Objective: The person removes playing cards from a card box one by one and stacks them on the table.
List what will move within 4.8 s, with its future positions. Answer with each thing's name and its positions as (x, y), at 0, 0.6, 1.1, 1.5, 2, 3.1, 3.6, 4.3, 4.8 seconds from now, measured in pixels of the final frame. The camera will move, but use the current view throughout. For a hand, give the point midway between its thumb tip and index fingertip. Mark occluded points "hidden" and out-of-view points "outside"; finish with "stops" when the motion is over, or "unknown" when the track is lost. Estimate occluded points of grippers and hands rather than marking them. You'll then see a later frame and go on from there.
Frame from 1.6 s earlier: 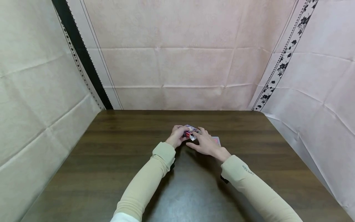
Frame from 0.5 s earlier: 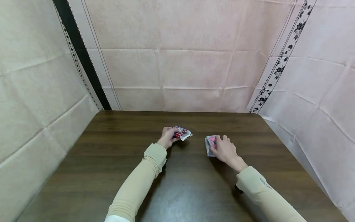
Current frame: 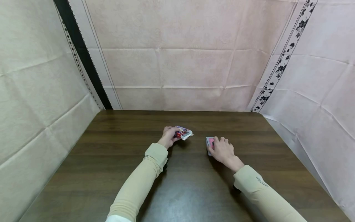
pink-backed playing card: hidden hidden hidden (193, 137) (204, 134) (211, 143) (215, 141) stops
right hand: (210, 143) (199, 135) (186, 137) (190, 140) (203, 138) (211, 142) (210, 143) (187, 138) (188, 138)

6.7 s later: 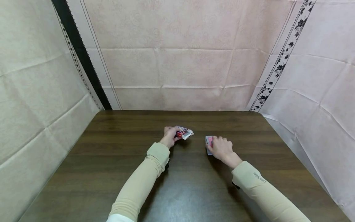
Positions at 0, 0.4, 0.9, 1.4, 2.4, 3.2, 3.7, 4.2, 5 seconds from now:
pink-backed playing card: hidden hidden hidden hidden (201, 137) (211, 142) stops
right hand: (209, 142) (209, 143) (189, 137) (186, 138) (202, 142) (211, 145) (210, 146) (206, 141) (185, 138)

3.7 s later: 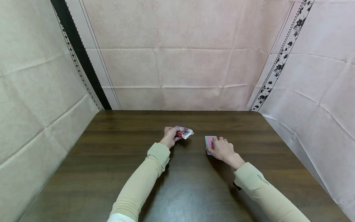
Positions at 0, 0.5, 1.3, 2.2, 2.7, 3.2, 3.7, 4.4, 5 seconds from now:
pink-backed playing card: hidden hidden hidden (201, 133) (209, 138) (210, 141) (210, 143) stops
right hand: (210, 145) (206, 140) (184, 137) (205, 140) (211, 142) (211, 143) (211, 146) (207, 142) (183, 137)

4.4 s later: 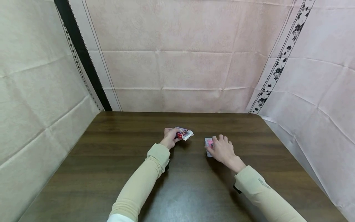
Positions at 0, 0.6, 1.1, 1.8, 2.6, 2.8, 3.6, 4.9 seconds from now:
pink-backed playing card: hidden hidden (190, 138) (207, 136) (210, 144) (210, 144) (216, 142) hidden
right hand: (207, 143) (184, 138) (188, 140) (207, 140) (210, 146) (210, 147) (187, 138) (193, 139)

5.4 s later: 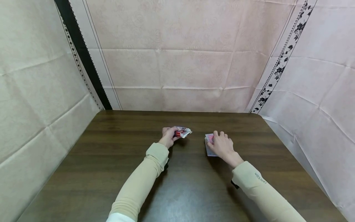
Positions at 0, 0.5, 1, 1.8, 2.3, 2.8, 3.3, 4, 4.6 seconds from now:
pink-backed playing card: hidden hidden hidden hidden hidden (190, 138) (209, 137) (209, 144) (212, 143)
right hand: (210, 139) (209, 142) (208, 144) (188, 136) (183, 137) (191, 142) (208, 140) (209, 147) (194, 139)

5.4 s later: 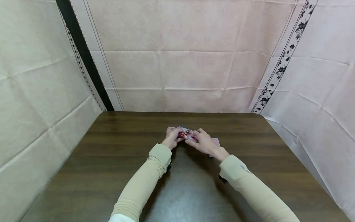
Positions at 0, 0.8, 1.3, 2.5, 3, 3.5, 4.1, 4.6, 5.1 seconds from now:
pink-backed playing card: (190, 138) (211, 139) (211, 144) (212, 147) (212, 147) (214, 144) (214, 144) (214, 144) hidden
pink-backed playing card: hidden hidden hidden hidden hidden hidden hidden (188, 137) (195, 140)
right hand: (188, 140) (213, 143) (212, 144) (209, 147) (209, 148) (208, 147) (187, 142) (184, 140) (197, 143)

